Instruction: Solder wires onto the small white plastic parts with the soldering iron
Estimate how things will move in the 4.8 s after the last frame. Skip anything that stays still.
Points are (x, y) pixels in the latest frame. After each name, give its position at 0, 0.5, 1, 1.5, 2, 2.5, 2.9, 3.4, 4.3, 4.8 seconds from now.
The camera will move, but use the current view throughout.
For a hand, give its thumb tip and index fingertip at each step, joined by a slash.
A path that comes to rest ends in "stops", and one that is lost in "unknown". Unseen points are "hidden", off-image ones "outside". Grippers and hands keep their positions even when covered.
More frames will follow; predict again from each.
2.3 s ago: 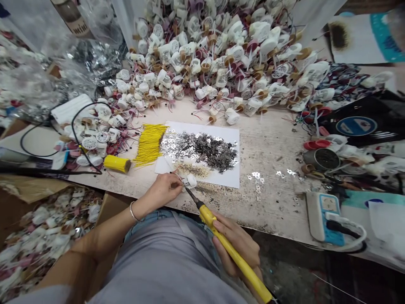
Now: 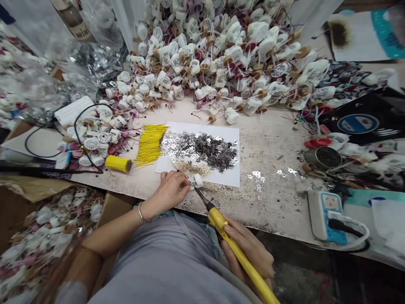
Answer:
yellow soldering iron: (237, 252) (232, 248) (232, 249) (212, 205) (211, 206) (204, 198) (220, 201) (226, 201) (249, 209) (210, 191)
small white plastic part with wires: (197, 180) (197, 180) (197, 180) (197, 180) (187, 193) hidden hidden hidden hidden hidden
small white plastic part with brown disc: (232, 115) (232, 115) (232, 115) (232, 115) (232, 115) (232, 115) (232, 115) (232, 115) (208, 75) (188, 178)
left hand: (187, 185)/(188, 190) (185, 185)/(187, 190) (186, 184)/(187, 190) (186, 184)/(187, 189) (188, 203)/(190, 180) (70, 204)/(59, 210) (191, 138)/(192, 139) (209, 113)/(207, 108) (206, 92)/(204, 95) (178, 176)/(191, 192)
right hand: (226, 239)/(225, 227) (223, 237)/(219, 224) (224, 237)/(219, 226) (203, 194)/(201, 195) (196, 195)/(202, 202) (190, 188)/(194, 194) (207, 187)/(209, 195) (214, 186)/(215, 195) (230, 191)/(237, 203) (196, 179)/(199, 184)

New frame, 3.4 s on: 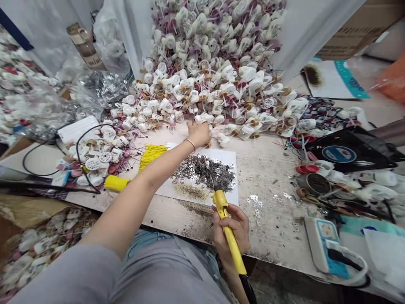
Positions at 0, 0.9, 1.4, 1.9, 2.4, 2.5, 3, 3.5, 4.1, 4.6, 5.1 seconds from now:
yellow soldering iron: (228, 230) (251, 241) (212, 218) (215, 222) (216, 227) (221, 229) (210, 226) (241, 275) (238, 275) (233, 254) (207, 219)
small white plastic part with brown disc: (223, 140) (209, 111) (189, 203) (193, 201) (192, 200) (193, 201) (189, 205) (193, 199) (194, 199) (193, 200) (191, 202)
left hand: (208, 137)/(206, 131) (207, 122)/(205, 124) (179, 201)/(192, 217) (188, 227)/(186, 227) (193, 224)/(188, 222) (191, 222)/(189, 224) (183, 211)/(185, 209) (186, 206)/(186, 209) (186, 206)/(186, 208) (188, 208)/(186, 203) (181, 200)/(182, 200)
right hand: (215, 213)/(217, 223) (231, 219)/(238, 233) (197, 204)/(200, 210) (202, 207)/(205, 213) (204, 212)/(207, 221) (206, 214)/(210, 222) (194, 215)/(200, 221) (226, 262)/(229, 248) (228, 263)/(225, 247) (219, 239)/(233, 227) (198, 206)/(195, 209)

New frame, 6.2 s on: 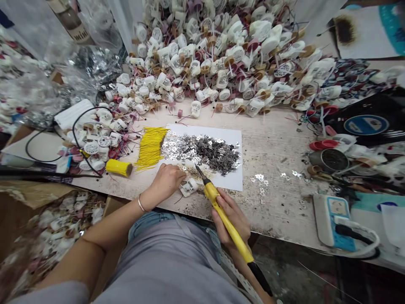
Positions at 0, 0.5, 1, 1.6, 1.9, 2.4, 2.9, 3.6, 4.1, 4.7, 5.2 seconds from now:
yellow soldering iron: (227, 220) (224, 220) (221, 221) (203, 202) (217, 187) (217, 182) (229, 214) (237, 237) (235, 237) (241, 237) (223, 202)
small white plastic part with brown disc: (188, 187) (185, 190) (185, 190) (185, 192) (192, 197) stops
short yellow wire: hidden hidden hidden hidden hidden (159, 157) (189, 172) (204, 175) (205, 176) (205, 174) (207, 180)
left hand: (184, 177)/(183, 180) (180, 174)/(180, 178) (179, 174)/(180, 178) (181, 175)/(182, 178) (188, 181)/(186, 186) (155, 154)/(156, 154) (182, 169)/(184, 171) (198, 174)/(197, 177) (200, 175)/(198, 178) (199, 175)/(198, 178) (204, 179)/(207, 180)
right hand: (216, 210)/(220, 197) (211, 212)/(210, 198) (211, 212)/(206, 198) (192, 193)/(193, 196) (212, 183)/(207, 179) (213, 180)/(208, 175) (217, 198)/(223, 189) (226, 223)/(230, 212) (226, 223)/(227, 212) (228, 220)/(241, 211) (208, 190)/(212, 196)

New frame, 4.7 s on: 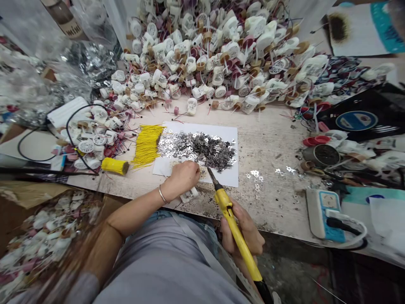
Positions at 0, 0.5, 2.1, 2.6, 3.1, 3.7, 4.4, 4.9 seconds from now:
yellow soldering iron: (235, 231) (219, 198) (214, 213) (232, 250) (228, 250) (214, 208) (198, 194) hidden
small white plastic part with brown disc: (189, 194) (189, 194) (191, 183) (192, 181) (192, 180) (192, 181) (186, 181) (194, 181)
left hand: (195, 172)/(194, 175) (200, 176)/(202, 177) (182, 188)/(185, 189) (182, 187)/(183, 192) (183, 188)/(183, 193) (185, 187)/(184, 193) (183, 187)/(185, 187) (185, 187)/(186, 189)
right hand: (223, 216)/(235, 206) (204, 187)/(207, 193) (202, 199)/(204, 199) (221, 235)/(219, 227) (219, 236)/(212, 228) (202, 195)/(200, 197) (193, 187)/(188, 185) unknown

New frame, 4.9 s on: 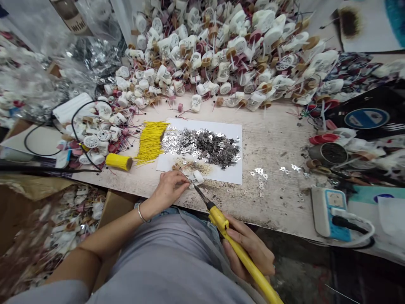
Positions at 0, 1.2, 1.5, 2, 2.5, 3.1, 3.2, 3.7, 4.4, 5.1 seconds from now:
yellow soldering iron: hidden (241, 240) (218, 201) (214, 201) (208, 192) (212, 197) (212, 197) (227, 192) (201, 181) (214, 202)
small white plastic part with brown disc: (197, 177) (196, 177) (196, 178) (191, 183) hidden hidden hidden hidden hidden hidden
small white plastic part with pink disc: (196, 103) (196, 103) (196, 103) (196, 103) (196, 103) (196, 103) (195, 100) (189, 155) (187, 173) (188, 174)
left hand: (188, 183)/(189, 185) (188, 183)/(189, 185) (188, 184)/(189, 185) (191, 194)/(192, 177) (68, 206)/(60, 211) (197, 103)/(189, 102) (200, 102)/(190, 102) (193, 158)/(179, 163) (172, 188)/(174, 192) (180, 184)/(181, 185)

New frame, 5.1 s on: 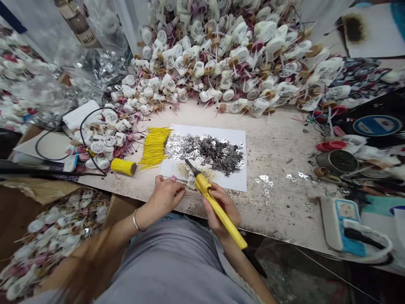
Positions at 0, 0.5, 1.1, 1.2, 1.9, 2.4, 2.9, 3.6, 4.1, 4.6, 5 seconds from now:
yellow soldering iron: (218, 209) (237, 240) (236, 242) (236, 242) (207, 187) (231, 224) (231, 221) (231, 215) (229, 215) (230, 215) (225, 206)
small white plastic part with pink disc: (191, 180) (194, 177) (194, 177) (194, 177) (191, 179) (186, 191) stops
left hand: (184, 190)/(184, 191) (187, 183)/(187, 187) (188, 184)/(186, 188) (188, 183)/(186, 188) (186, 185)/(188, 185) (183, 171)/(183, 174) (186, 175)/(187, 174) (183, 172)/(184, 177) stops
right hand: (206, 200)/(209, 192) (225, 232)/(224, 217) (225, 232)/(222, 216) (226, 231)/(223, 216) (200, 181)/(198, 184) (216, 211)/(217, 200) (219, 211)/(224, 197) (219, 206)/(214, 194) (217, 206)/(210, 193) (217, 206)/(210, 192) (212, 198)/(211, 190)

